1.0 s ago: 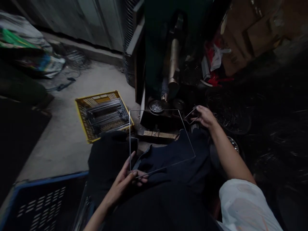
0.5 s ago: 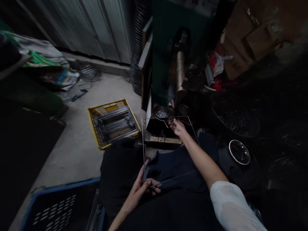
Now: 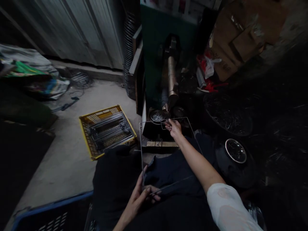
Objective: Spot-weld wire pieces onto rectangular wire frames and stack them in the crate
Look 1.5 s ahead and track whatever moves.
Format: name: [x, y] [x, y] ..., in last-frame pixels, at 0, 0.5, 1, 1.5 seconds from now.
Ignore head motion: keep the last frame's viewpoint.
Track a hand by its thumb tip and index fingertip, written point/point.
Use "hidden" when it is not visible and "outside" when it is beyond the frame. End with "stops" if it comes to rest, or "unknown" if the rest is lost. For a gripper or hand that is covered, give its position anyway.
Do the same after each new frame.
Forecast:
rectangular wire frame: [168, 153] [174, 149] [176, 149] [178, 148]
U-shaped wire piece: [167, 126] [171, 122] [175, 120] [175, 119]
right hand: [169, 118]/[172, 120] [174, 115]/[176, 117] [177, 111]/[180, 114] [178, 110]/[180, 113]

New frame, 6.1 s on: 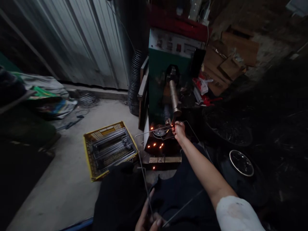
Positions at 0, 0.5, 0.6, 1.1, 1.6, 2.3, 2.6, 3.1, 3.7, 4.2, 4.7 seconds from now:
rectangular wire frame: [172, 166] [168, 157] [170, 157] [176, 159] [174, 160] [174, 157] [176, 156] [176, 151] [175, 148] [174, 145] [169, 117]
U-shaped wire piece: [175, 129] hidden hidden hidden [170, 134] [171, 131] [172, 128] [172, 124] [171, 121] [171, 121] [168, 101]
straight wire rod: hidden hidden hidden hidden hidden [173, 163] [179, 159] [179, 151] [178, 150] [178, 148] [172, 120]
right hand: [175, 122]/[175, 124] [228, 147]/[227, 148] [231, 158]/[231, 159] [227, 176]/[229, 174] [226, 190]/[217, 179] [191, 195]/[179, 179] [190, 193]/[182, 173] [189, 184]/[182, 166] [188, 178]/[181, 162] [187, 177]/[181, 160] [177, 140]/[176, 128]

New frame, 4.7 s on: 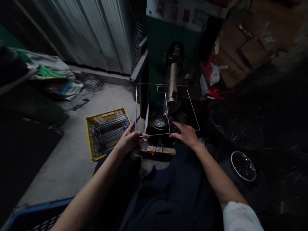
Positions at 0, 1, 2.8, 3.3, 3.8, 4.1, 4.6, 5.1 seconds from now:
rectangular wire frame: [165, 109] [164, 97] hidden [167, 145] [154, 143] [149, 141] [151, 133] [152, 130]
U-shaped wire piece: [165, 89] [162, 77] hidden hidden hidden hidden hidden hidden
straight wire rod: [167, 113] [165, 100] hidden hidden hidden hidden hidden hidden
small wire piece: hidden hidden hidden [233, 150] [165, 133] [161, 131] [163, 123] [163, 121]
left hand: [142, 133]/[137, 119] [141, 116]/[137, 105] unknown
right hand: [172, 135]/[171, 122] [178, 116]/[184, 107] [245, 158]/[245, 158] [230, 148]/[232, 147] [169, 129]/[170, 133] [163, 126]/[165, 130] [165, 121]/[166, 124] [166, 119]/[166, 121]

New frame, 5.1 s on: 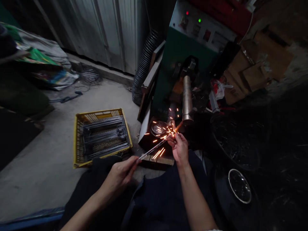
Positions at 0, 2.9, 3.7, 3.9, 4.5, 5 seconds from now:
rectangular wire frame: [160, 144] hidden [178, 133] [179, 131] [178, 131] [183, 126]
small wire piece: hidden [223, 157] [172, 137] [174, 135] [175, 133] [179, 131]
right hand: [176, 133]/[175, 135] [221, 159]/[217, 156] [174, 137]/[173, 140] [176, 136]/[175, 138] [177, 133]/[175, 135] [182, 132]/[179, 136]

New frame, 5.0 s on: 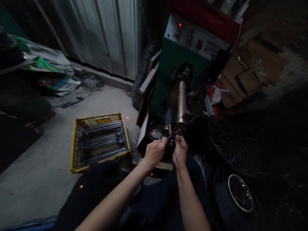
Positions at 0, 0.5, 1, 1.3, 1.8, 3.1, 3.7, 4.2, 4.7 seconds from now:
rectangular wire frame: [178, 130] [177, 133] [155, 168] [139, 171] [82, 146] hidden hidden hidden hidden
straight wire rod: hidden hidden [156, 166] [141, 173] hidden hidden hidden hidden hidden
left hand: [161, 143]/[164, 143] [162, 142]/[164, 142] [122, 191]/[131, 183] [102, 206]/[114, 195] [36, 163]/[49, 161] outside outside outside outside
right hand: [177, 136]/[175, 140] [178, 140]/[175, 144] [146, 229]/outside [146, 228]/[146, 230] [146, 219]/[148, 222] [136, 214]/[144, 202] outside outside outside

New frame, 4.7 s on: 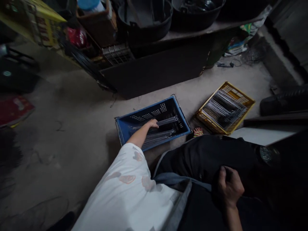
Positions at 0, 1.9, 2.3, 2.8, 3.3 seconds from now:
bundle of wire frames: [159, 124] hidden outside outside outside
right hand: [223, 169]/[223, 168] [285, 187]/[254, 164] [306, 199]/[285, 177] [265, 181]/[256, 172] [252, 184]/[247, 176]

